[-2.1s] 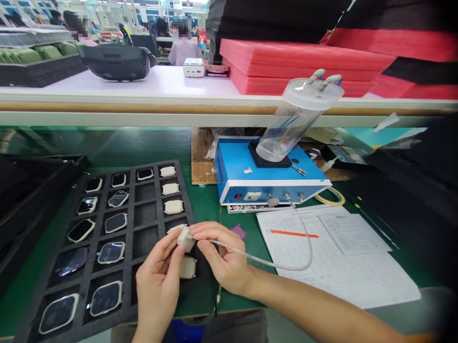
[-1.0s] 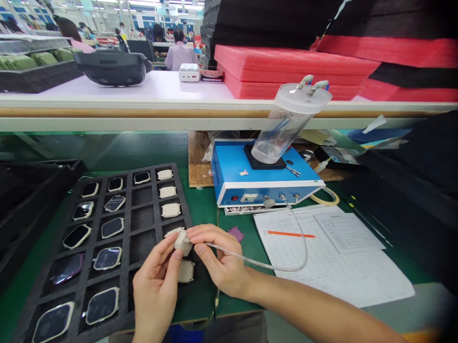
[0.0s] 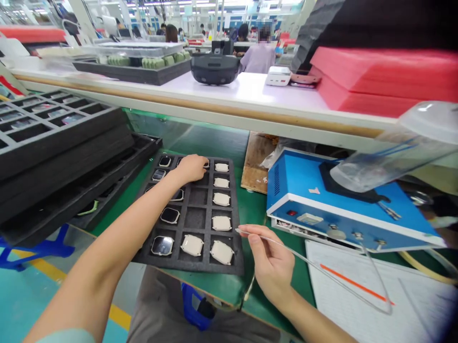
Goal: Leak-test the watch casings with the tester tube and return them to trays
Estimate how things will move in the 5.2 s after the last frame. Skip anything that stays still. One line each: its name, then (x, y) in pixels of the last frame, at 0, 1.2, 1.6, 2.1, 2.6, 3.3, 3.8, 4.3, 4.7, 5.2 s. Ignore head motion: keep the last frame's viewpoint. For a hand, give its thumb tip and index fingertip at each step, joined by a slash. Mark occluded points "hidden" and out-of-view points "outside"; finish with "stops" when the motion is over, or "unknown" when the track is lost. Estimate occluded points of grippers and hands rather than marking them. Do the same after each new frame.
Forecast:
clear tester tube: (351, 291) (347, 297) (341, 291) (342, 291) (347, 289) stops
beige watch casing: (204, 164) (231, 225) (232, 226) (231, 225) (228, 222) stops
left hand: (214, 165)/(211, 161) (232, 227)/(233, 220) (232, 229)/(234, 221) (231, 228)/(234, 220) (232, 225)/(230, 217) (230, 227)/(231, 219) (233, 225)/(228, 217) stops

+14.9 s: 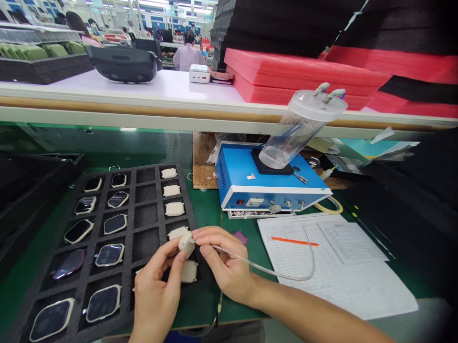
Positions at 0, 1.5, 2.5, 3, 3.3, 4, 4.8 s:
clear tester tube: (289, 277) (286, 280) (288, 275) (289, 275) (289, 275) (293, 277) (310, 280)
beige watch casing: (187, 244) (188, 245) (187, 242) (187, 242) (187, 242) (186, 241) (248, 158)
left hand: (185, 251)/(185, 241) (185, 254)/(188, 244) (188, 250)/(184, 242) (187, 250)/(184, 241) (187, 250)/(184, 241) (188, 250)/(182, 240) (243, 152)/(244, 154)
right hand: (202, 246)/(193, 246) (205, 247)/(195, 248) (203, 244)/(194, 246) (203, 245)/(194, 246) (203, 244)/(194, 245) (203, 245)/(195, 245) (212, 247)/(203, 251)

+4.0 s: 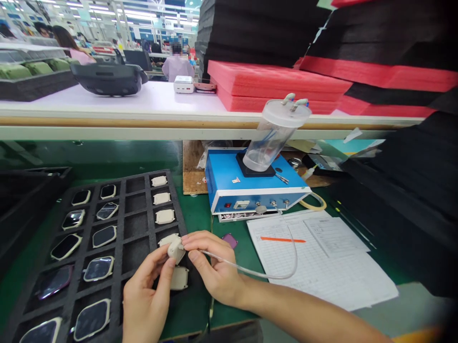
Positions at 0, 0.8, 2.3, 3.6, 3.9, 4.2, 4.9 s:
clear tester tube: (274, 276) (291, 278) (277, 285) (264, 282) (267, 279) (272, 274) (273, 276)
beige watch casing: (176, 250) (234, 164) (230, 171) stops
beige watch casing: (92, 319) hidden (155, 270) (176, 258) (176, 256) stops
left hand: (177, 258)/(173, 249) (228, 159)/(230, 160) (155, 272)/(158, 264) (182, 265)/(183, 253) (181, 264)/(183, 256) (182, 260)/(180, 251) (181, 262)/(179, 253)
right hand: (191, 252)/(183, 252) (199, 253)/(190, 258) (198, 260)/(188, 263) (197, 258)/(186, 259) (195, 257)/(185, 258) stops

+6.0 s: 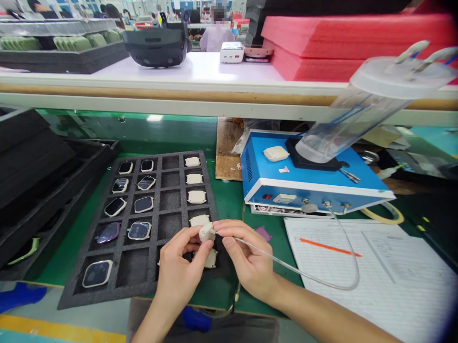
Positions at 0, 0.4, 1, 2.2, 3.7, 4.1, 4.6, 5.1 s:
clear tester tube: (326, 283) (324, 277) (324, 282) (334, 295) (319, 282) (322, 278) stops
beige watch casing: (207, 232) (206, 231) (204, 232) (168, 225) stops
beige watch casing: (139, 231) (139, 231) (139, 231) (197, 231) (204, 232) stops
left hand: (210, 241)/(211, 233) (211, 239)/(208, 230) (211, 240)/(211, 232) (192, 237)/(193, 225) (203, 241)/(204, 228) stops

